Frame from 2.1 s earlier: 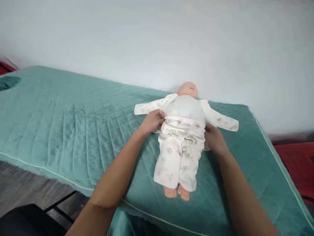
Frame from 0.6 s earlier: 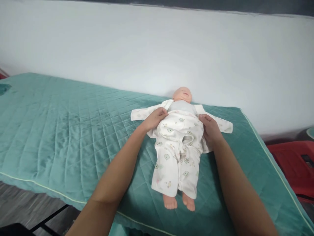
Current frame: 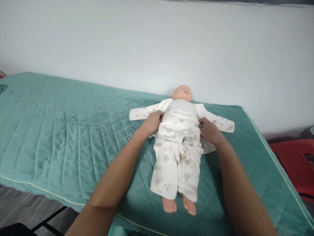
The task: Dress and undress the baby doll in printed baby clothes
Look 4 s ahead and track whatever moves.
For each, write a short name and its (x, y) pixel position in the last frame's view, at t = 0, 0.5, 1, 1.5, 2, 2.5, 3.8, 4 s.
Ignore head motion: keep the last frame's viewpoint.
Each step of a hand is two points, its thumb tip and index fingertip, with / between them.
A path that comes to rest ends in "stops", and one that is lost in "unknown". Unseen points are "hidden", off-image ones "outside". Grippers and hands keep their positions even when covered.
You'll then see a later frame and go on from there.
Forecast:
left hand: (160, 120)/(163, 119) (165, 123)/(168, 124) (169, 124)/(171, 120) (169, 123)/(173, 123) (172, 126)/(174, 122) (175, 121)/(175, 120) (174, 120)/(175, 120) (169, 120)/(171, 120)
right hand: (198, 129)/(198, 127) (193, 127)/(192, 125) (195, 126)/(192, 122) (192, 127)/(194, 124) (191, 126)/(190, 122) (193, 122)/(192, 122) (194, 123)/(193, 123) (195, 124)/(196, 125)

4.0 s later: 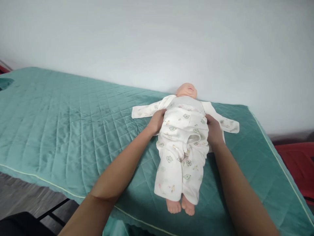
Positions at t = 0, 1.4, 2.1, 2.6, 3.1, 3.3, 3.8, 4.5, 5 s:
white printed baby pants: (183, 151) (181, 149) (180, 148) (180, 148) (181, 146) (181, 145) (181, 141) (183, 148) (188, 157)
left hand: (172, 118)/(174, 118) (176, 101)/(173, 103) (172, 104)/(171, 107) (171, 100)/(170, 103) (170, 99)/(169, 101) (171, 102)/(174, 102) (161, 113)/(165, 108) (185, 194)/(185, 191) (197, 203)/(198, 202)
right hand: (199, 122)/(200, 124) (195, 104)/(197, 110) (196, 110)/(198, 113) (196, 111)/(200, 116) (198, 105)/(201, 109) (199, 107)/(196, 105) (208, 123)/(207, 113) (200, 198)/(195, 189) (215, 222)/(205, 220)

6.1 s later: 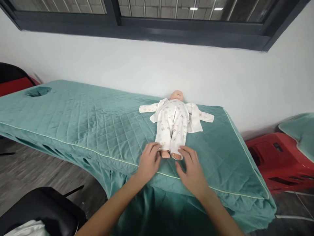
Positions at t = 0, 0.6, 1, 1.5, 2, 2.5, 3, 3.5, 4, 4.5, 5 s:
left hand: (158, 153)/(163, 148) (158, 148)/(160, 148) (155, 152)/(157, 153) (167, 159)/(167, 149) (162, 155)/(163, 151) (160, 158)/(166, 154) (152, 132)/(155, 127) (164, 129)/(163, 129) (165, 125)/(166, 125) (152, 127)/(157, 128) (151, 116)/(149, 117)
right hand: (179, 162)/(176, 152) (168, 147)/(166, 148) (169, 154)/(169, 156) (176, 158)/(177, 151) (176, 157)/(176, 159) (178, 161)/(173, 163) (187, 137)/(184, 137) (183, 133)/(180, 131) (183, 137)/(177, 137) (183, 138)/(179, 140) (195, 127)/(198, 129)

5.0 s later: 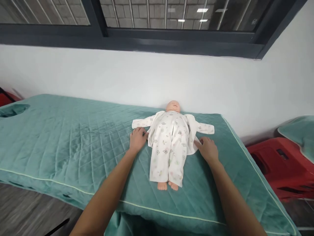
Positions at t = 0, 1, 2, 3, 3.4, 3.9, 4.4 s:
left hand: (146, 133)/(144, 133) (155, 118)/(155, 120) (168, 109)/(169, 110) (171, 113)/(175, 111) (171, 113)/(175, 114) (170, 112)/(174, 113) (167, 111)/(173, 110)
right hand: (196, 141)/(199, 144) (183, 127)/(181, 127) (177, 111)/(176, 112) (174, 114)/(174, 114) (177, 115)/(174, 115) (178, 115)/(173, 115) (176, 117)/(170, 115)

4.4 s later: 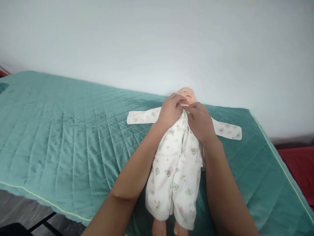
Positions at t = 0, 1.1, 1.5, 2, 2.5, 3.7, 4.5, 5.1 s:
left hand: (177, 105)/(187, 103) (185, 116)/(188, 117) (184, 116)/(185, 116) (182, 119)/(186, 115) (181, 121)/(185, 122) (185, 119)/(186, 120) (180, 123)/(187, 119) (176, 125)/(178, 124)
right hand: (191, 114)/(181, 110) (189, 118)/(189, 118) (183, 123)/(185, 118) (181, 125)/(183, 118) (189, 119)/(186, 119) (192, 120)/(188, 120) (186, 131)/(185, 123) (185, 137)/(188, 137)

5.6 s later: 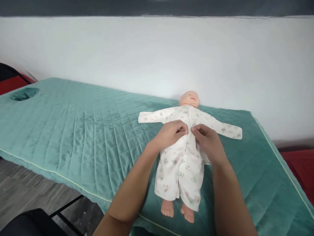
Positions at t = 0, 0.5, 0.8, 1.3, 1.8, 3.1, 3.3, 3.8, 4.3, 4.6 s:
white printed baby pants: (180, 170) (180, 170) (180, 170) (180, 170) (180, 170) (180, 170) (180, 170) (183, 172) (185, 180) (183, 181)
left hand: (186, 132)/(187, 135) (191, 131)/(191, 134) (194, 131)/(189, 131) (192, 132)/(191, 132) (190, 135)/(191, 134) (147, 138)/(143, 129) (161, 177)/(163, 167) (183, 202)/(186, 197) (184, 208)/(185, 207) (181, 224)/(185, 221)
right hand: (192, 128)/(195, 136) (191, 132)/(193, 133) (188, 135)/(191, 132) (187, 137)/(191, 133) (205, 125)/(207, 125) (231, 153)/(243, 145) (222, 189)/(228, 172) (198, 209)/(197, 192) (211, 222)/(206, 208) (207, 229)/(202, 213)

